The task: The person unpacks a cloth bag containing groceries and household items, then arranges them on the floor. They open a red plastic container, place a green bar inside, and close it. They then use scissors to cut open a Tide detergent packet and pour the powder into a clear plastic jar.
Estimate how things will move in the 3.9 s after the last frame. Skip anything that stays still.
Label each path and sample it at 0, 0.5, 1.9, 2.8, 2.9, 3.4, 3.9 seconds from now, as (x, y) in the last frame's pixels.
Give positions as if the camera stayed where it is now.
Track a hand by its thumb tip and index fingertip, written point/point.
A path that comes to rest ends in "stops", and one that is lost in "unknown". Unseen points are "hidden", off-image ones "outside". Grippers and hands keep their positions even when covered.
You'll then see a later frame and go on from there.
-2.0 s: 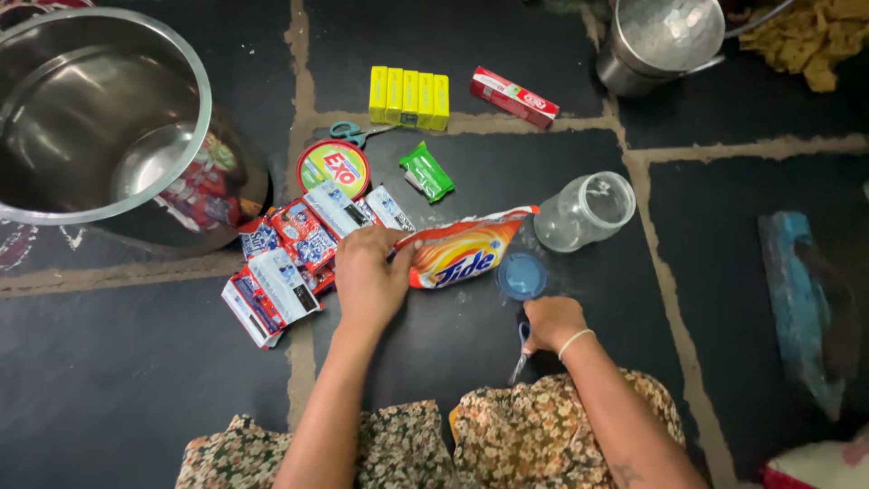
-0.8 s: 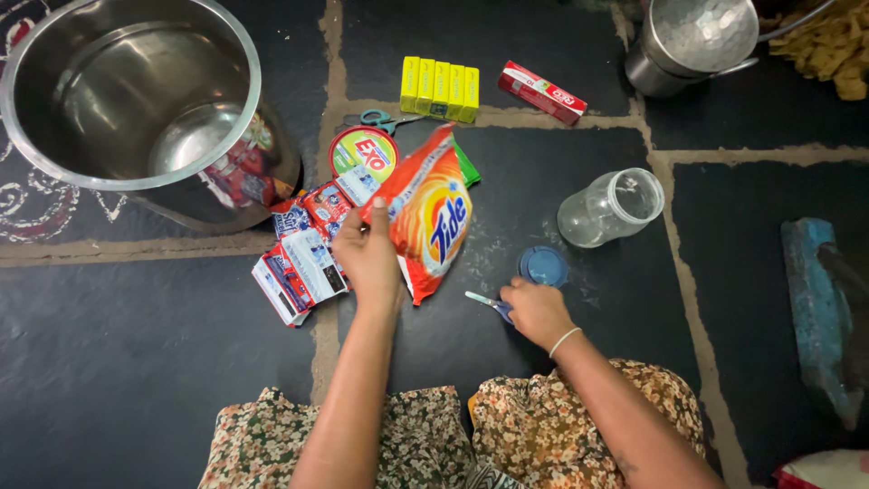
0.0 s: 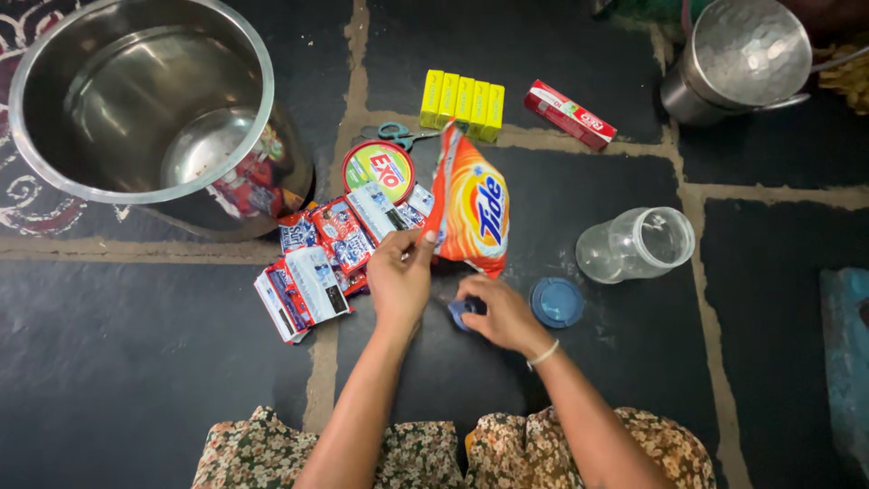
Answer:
orange Tide detergent packet: (471, 204) (464, 197) (452, 192) stops
small blue-handled scissors: (462, 311) (451, 303) (431, 304) (429, 285) (429, 277) (425, 281) (421, 280)
left hand: (429, 235)/(423, 239) (418, 230)/(426, 233) (408, 229)/(418, 229) (411, 224)/(414, 235) (411, 227)/(414, 238) (402, 231)/(406, 243) (398, 231)/(406, 245)
right hand: (464, 324)/(462, 303) (448, 317)/(446, 304) (427, 319)/(421, 308) (428, 298)/(422, 283) (430, 290)/(422, 276) (426, 296)/(418, 275) (419, 295)/(413, 277)

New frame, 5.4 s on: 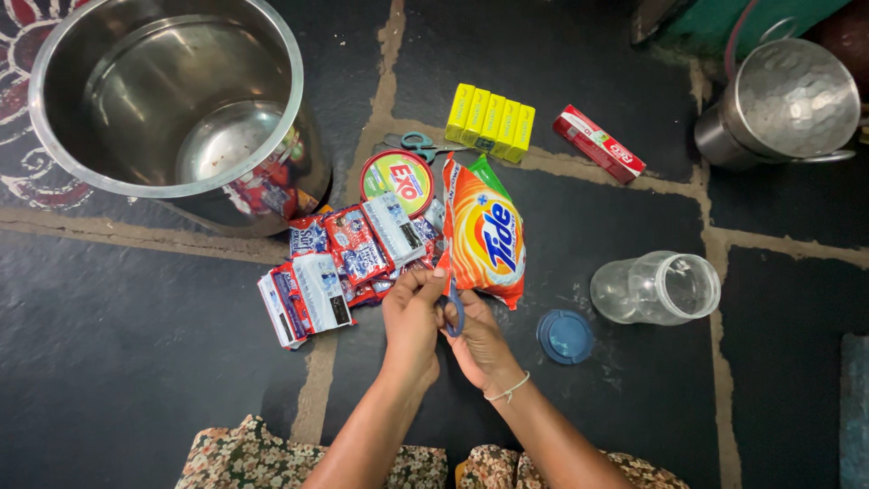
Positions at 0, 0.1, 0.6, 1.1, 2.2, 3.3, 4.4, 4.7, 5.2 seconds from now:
orange Tide detergent packet: (483, 231) (484, 231) (485, 231) (486, 231) (489, 263) (489, 263) (487, 264) (501, 263) (497, 303)
small blue-handled scissors: (452, 296) (454, 296) (455, 294) (457, 293) (494, 419) hidden (522, 427) stops
clear plastic jar: (654, 288) (654, 288) (654, 288) (654, 288) (654, 288) (654, 288) (665, 313) (673, 319) (563, 336)
left hand: (441, 271)/(441, 281) (441, 272)/(441, 280) (441, 273)/(441, 280) (443, 274)/(443, 279) (340, 320)/(334, 313) (621, 395)/(621, 386) (446, 230)/(418, 254) (473, 235)/(462, 246) (517, 249)/(494, 278)
right hand: (446, 309)/(441, 291) (448, 307)/(442, 292) (449, 306)/(443, 292) (453, 305)/(444, 291) (503, 421)/(505, 410) (500, 419)/(505, 404) (633, 313)/(739, 335) (647, 315)/(734, 326) (542, 362)/(617, 314)

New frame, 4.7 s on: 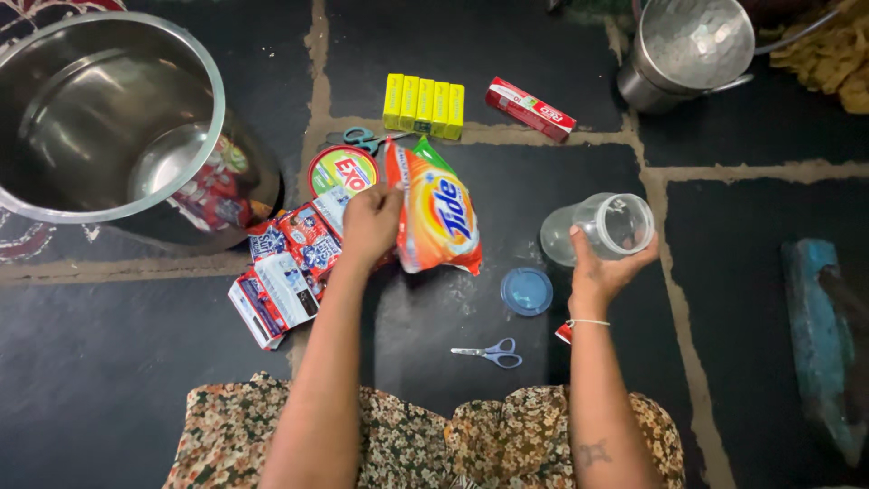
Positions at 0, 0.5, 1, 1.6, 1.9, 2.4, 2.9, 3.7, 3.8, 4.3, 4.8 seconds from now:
orange Tide detergent packet: (433, 211) (403, 228) (365, 228) (592, 215) (551, 226) (564, 218) (568, 217) (582, 213) stops
clear plastic jar: (597, 230) (494, 259) (472, 285) stops
left hand: (401, 190)/(396, 204) (404, 174)/(398, 208) (366, 160)/(357, 200) (601, 185)/(580, 190) (496, 221)/(472, 223) (485, 226)/(483, 220) (484, 226)/(481, 219) (486, 228)/(480, 221) (486, 229)/(482, 223) (484, 231)/(477, 225) (483, 234)/(475, 229)
right hand: (573, 231)/(649, 223) (482, 288)/(538, 231) (472, 318)/(534, 232) (625, 266)/(572, 203) (584, 261)/(577, 219) (603, 251)/(606, 212) (604, 250)/(611, 210) (620, 238)/(629, 195) (620, 236)/(629, 195) (619, 234)/(630, 190) (618, 231)/(635, 188)

